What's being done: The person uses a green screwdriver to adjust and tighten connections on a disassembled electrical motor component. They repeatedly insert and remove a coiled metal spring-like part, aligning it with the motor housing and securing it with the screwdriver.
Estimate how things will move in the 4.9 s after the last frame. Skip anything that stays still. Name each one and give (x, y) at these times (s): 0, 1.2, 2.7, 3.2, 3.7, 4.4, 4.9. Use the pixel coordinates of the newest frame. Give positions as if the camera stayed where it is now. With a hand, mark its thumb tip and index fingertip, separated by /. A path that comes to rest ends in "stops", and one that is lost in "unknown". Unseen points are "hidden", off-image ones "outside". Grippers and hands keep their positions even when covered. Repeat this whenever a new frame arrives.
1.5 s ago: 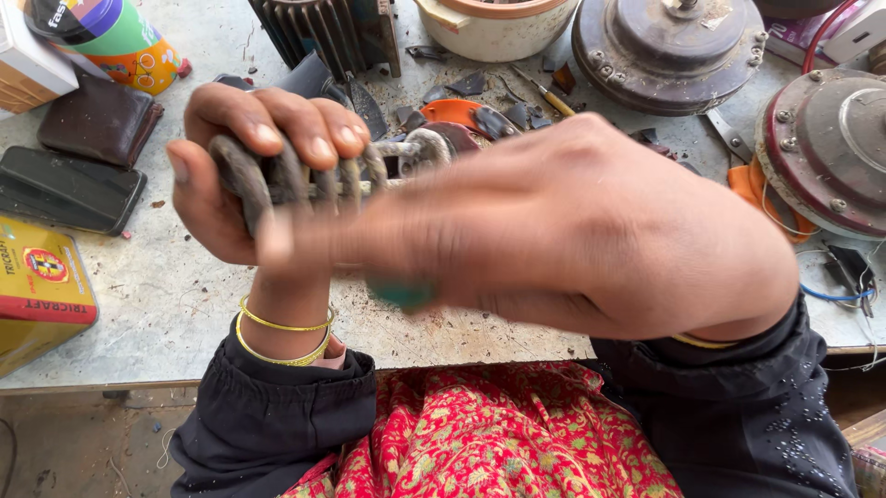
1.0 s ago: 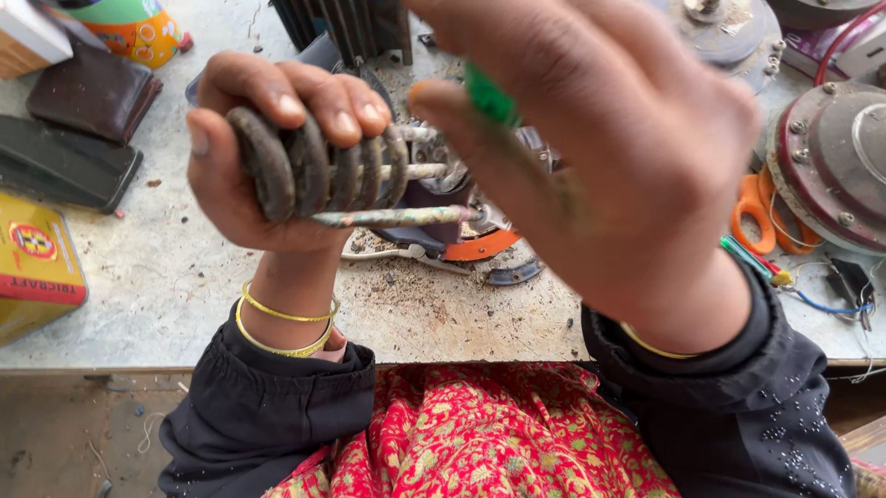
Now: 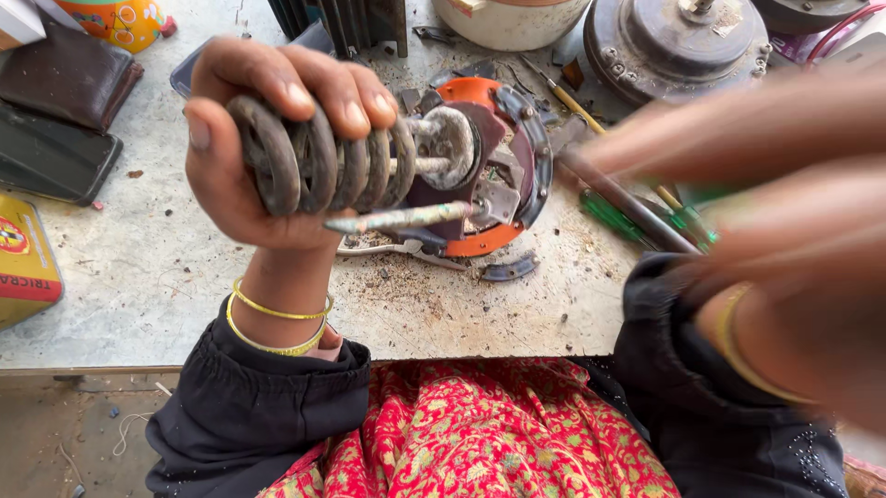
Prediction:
coiled metal element with orange and purple base: (401, 163) (394, 126) (431, 114) (429, 119) (432, 143) (410, 135) (403, 166)
large green-handled screwdriver: (706, 191) hidden hidden hidden (568, 136) stops
left hand: (180, 115)/(301, 117) (164, 42)/(265, 55) (277, 48)/(307, 30) (272, 43)/(280, 9) (263, 62)/(295, 18) (277, 85)/(269, 14) (419, 248)/(348, 60)
right hand: (475, 227)/(444, 174) (520, 152)/(493, 135) (528, 135)/(518, 115) (529, 167)/(524, 138) (526, 208)/(490, 180) (523, 195)/(508, 178) (544, 228)/(543, 133)

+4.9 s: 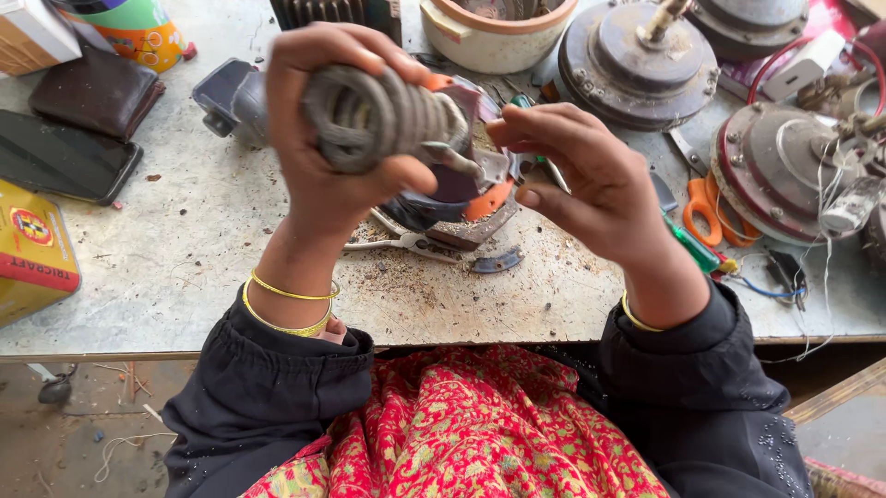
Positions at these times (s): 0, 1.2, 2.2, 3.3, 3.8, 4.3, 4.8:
coiled metal element with orange and purple base: (408, 136) (424, 140) (450, 163) (458, 167) (413, 179) (409, 186) (409, 190)
small green-handled screwdriver: hidden (619, 246) hidden (577, 225) (634, 155) (561, 147) (513, 160)
left hand: (421, 194)/(366, 61) (436, 177)/(371, 67) (435, 225)/(372, 59) (441, 110)/(447, 69) (445, 135)/(429, 87) (473, 145)/(432, 86) (456, 142)/(428, 86)
right hand: (521, 198)/(514, 119) (456, 190)/(457, 159) (548, 197)/(554, 146) (589, 257)/(597, 228) (611, 173)/(675, 89) (534, 159)/(562, 99) (468, 175)/(475, 125)

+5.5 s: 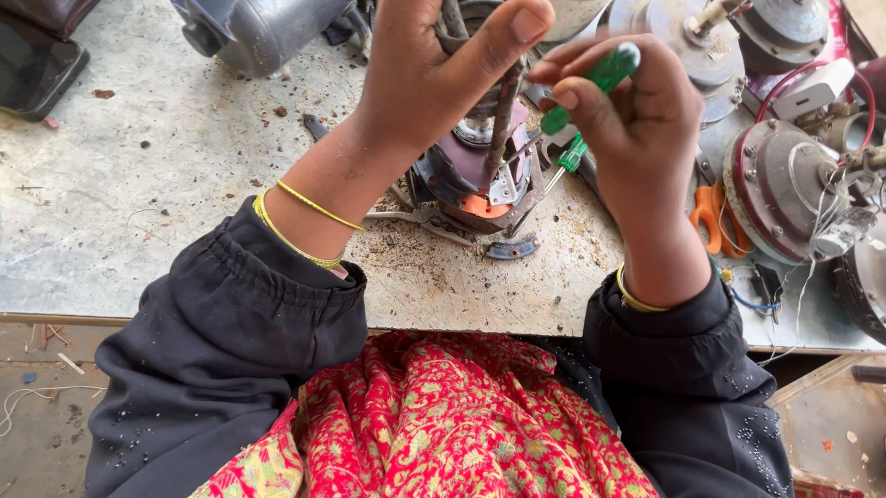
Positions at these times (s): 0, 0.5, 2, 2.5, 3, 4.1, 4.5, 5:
coiled metal element with orange and purple base: (478, 127) hidden hidden hidden (483, 127) (513, 104) (500, 101) (490, 112)
large green-handled screwdriver: (570, 155) (570, 155) (580, 146) (669, 90) (610, 84) (561, 52) (568, 73) (566, 105)
small green-handled screwdriver: (581, 94) (567, 78) (607, 166) (607, 166) (607, 166) hidden hidden hidden
right hand: (559, 85)/(584, 51) (552, 74)/(607, 38) (594, 103)/(628, 108) (748, 26)/(756, 13) (653, 36)/outside outside/(595, 1) outside/(575, 7) outside/(602, 63)

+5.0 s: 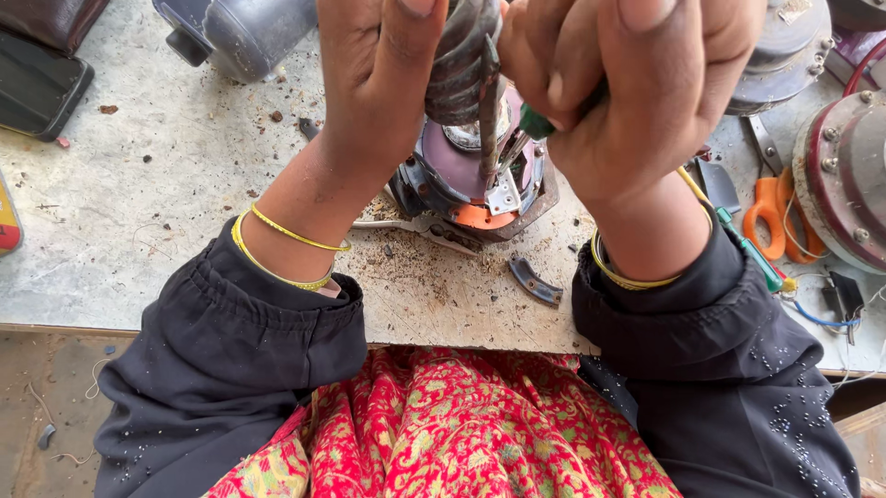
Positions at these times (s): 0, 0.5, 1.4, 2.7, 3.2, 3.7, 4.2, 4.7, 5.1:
coiled metal element with orange and purple base: (467, 122) (477, 115) (468, 115) (473, 118) (469, 116) (473, 119) (476, 122) (487, 110) (495, 117)
large green-handled screwdriver: (536, 122) (547, 86) (541, 68) (539, 72) (552, 47) (525, 77) (534, 95) (559, 65) (572, 85)
left hand: outside/(422, 49) outside/(446, 25) outside/(424, 26) outside/(432, 7) outside outside/(435, 1) outside/(426, 24) outside outside
right hand: outside/(582, 68) outside/(596, 33) outside/(557, 21) outside/(567, 25) outside outside/(549, 22) outside/(557, 59) outside/(582, 32) (613, 6)/(640, 19)

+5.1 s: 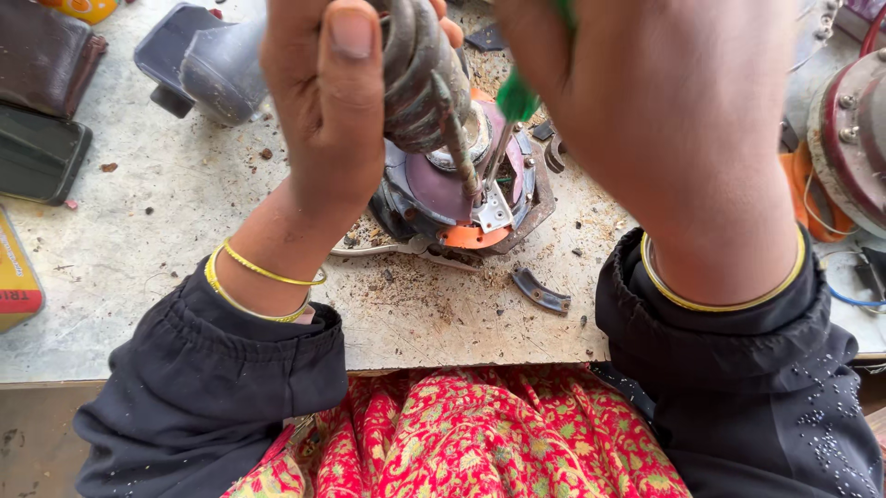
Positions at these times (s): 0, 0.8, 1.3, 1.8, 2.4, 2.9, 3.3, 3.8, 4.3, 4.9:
coiled metal element with orange and purple base: (443, 136) (441, 129) (441, 127) (436, 130) (424, 132) (426, 134) (423, 133) (419, 135) (408, 136) (417, 134)
large green-handled screwdriver: (519, 94) (560, 93) (538, 77) (515, 65) (461, 41) (502, 69) (496, 63) (507, 67) (503, 68) (516, 68)
left hand: (352, 33)/(388, 25) (349, 31)/(397, 3) (341, 34)/outside (337, 41)/outside (333, 39)/outside (337, 51)/outside (337, 46)/outside (336, 51)/outside (342, 49)/outside (345, 54)/outside
right hand: (545, 12)/(578, 20) (579, 61)/(548, 1) (538, 55)/outside (503, 49)/outside (459, 69)/outside (485, 59)/outside (465, 54)/(509, 6) (472, 65)/outside (460, 69)/outside (484, 50)/outside

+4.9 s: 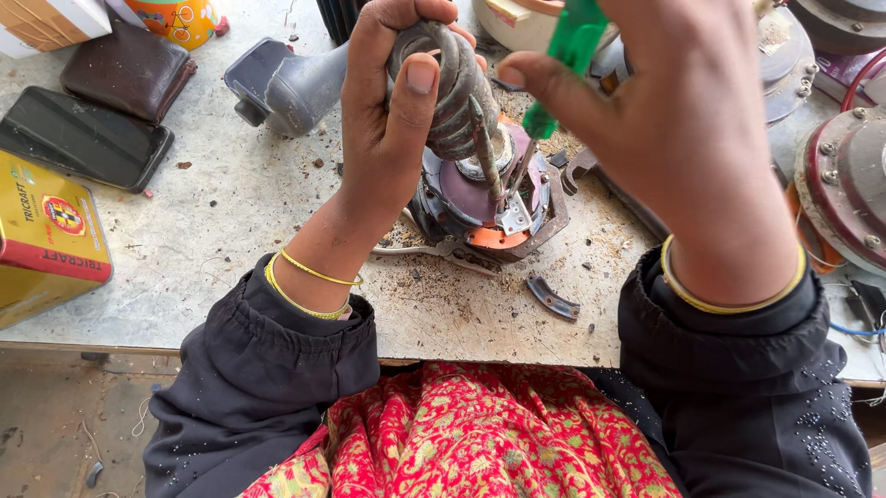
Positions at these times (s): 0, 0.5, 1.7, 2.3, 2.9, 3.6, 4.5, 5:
large green-handled screwdriver: (554, 91) (553, 95) (550, 97) (546, 88) (576, 86) (542, 87) (577, 89) (557, 91)
right hand: (528, 76)/(564, 3) (526, 82)/(551, 1) (532, 83)/(548, 24) (530, 83)/outside (548, 63)/outside (546, 85)/outside (546, 84)/outside (530, 101)/outside

